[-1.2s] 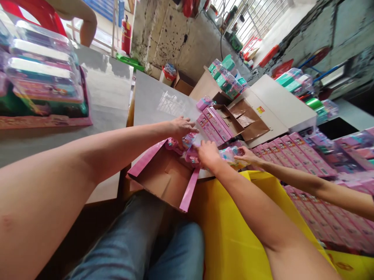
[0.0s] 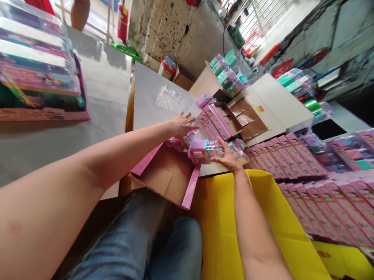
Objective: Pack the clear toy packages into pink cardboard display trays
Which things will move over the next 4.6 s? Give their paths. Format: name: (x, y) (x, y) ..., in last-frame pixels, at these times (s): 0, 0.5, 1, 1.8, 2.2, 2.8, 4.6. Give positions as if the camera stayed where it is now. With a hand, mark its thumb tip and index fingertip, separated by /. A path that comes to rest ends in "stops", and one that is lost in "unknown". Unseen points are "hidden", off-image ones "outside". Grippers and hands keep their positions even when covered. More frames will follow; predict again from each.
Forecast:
pink cardboard display tray: (167, 171) (167, 171) (167, 171) (175, 174) (183, 172) (186, 175) hidden
purple toy package with clear blue lid: (181, 140) (186, 135) (186, 135) (189, 144) (188, 141) (195, 137) (183, 133)
left hand: (184, 142)/(200, 127) (185, 167)/(192, 152) (182, 161)/(185, 159) (194, 145)/(207, 135) (194, 145)/(205, 131) (193, 149)/(191, 126) unknown
right hand: (208, 158)/(214, 138) (207, 157)/(215, 143) (188, 153)/(188, 151) (192, 162)/(189, 155) (195, 163)/(190, 156) (191, 161)/(187, 155) (185, 164)/(187, 160)

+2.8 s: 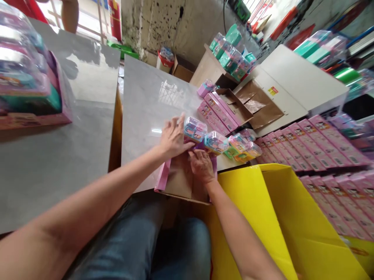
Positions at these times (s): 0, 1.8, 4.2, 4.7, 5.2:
purple toy package with clear blue lid: (193, 131) (179, 127) stops
purple toy package with clear blue lid: (214, 143) (203, 142) stops
right hand: (192, 158)/(187, 151) (184, 161)/(187, 157) (264, 150)/(265, 141) (257, 156)/(262, 148) (284, 144)/(288, 135)

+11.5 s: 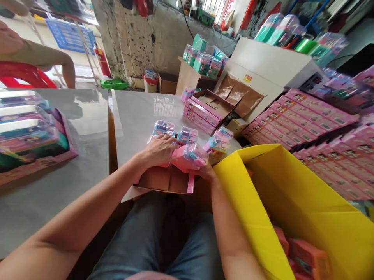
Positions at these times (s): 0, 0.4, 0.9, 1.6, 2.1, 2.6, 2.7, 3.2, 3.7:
pink toy package with clear lid: (191, 159) (188, 157) (186, 154) (184, 152) (181, 156) (183, 157) stops
left hand: (178, 156)/(179, 147) (173, 155)/(179, 147) (169, 156)/(172, 142) (167, 157)/(177, 142) (168, 156)/(179, 143) (176, 180)/(176, 163) (179, 182)/(176, 168) (192, 194)/(183, 179) (165, 156)/(165, 137)

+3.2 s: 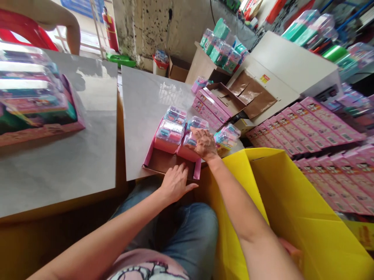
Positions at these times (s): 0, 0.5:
left hand: (195, 184)/(187, 169) (174, 144)/(176, 124)
right hand: (186, 144)/(190, 128) (192, 152)/(196, 131)

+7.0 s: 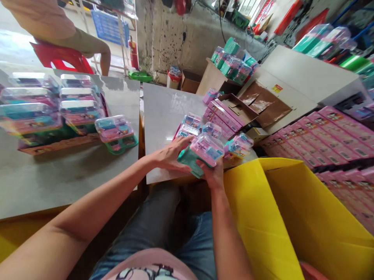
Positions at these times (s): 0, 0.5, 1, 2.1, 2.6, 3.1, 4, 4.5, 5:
pink cardboard display tray: (179, 156) (179, 156) (181, 164) (188, 166) stops
green toy package with clear pink lid: (201, 154) (195, 155) (190, 155) (182, 151) (183, 149) (183, 149) (183, 149) (183, 153) (181, 152)
green toy package with clear pink lid: (116, 134) (116, 134) (116, 134) (116, 134) (119, 143) (219, 166) (209, 160) stops

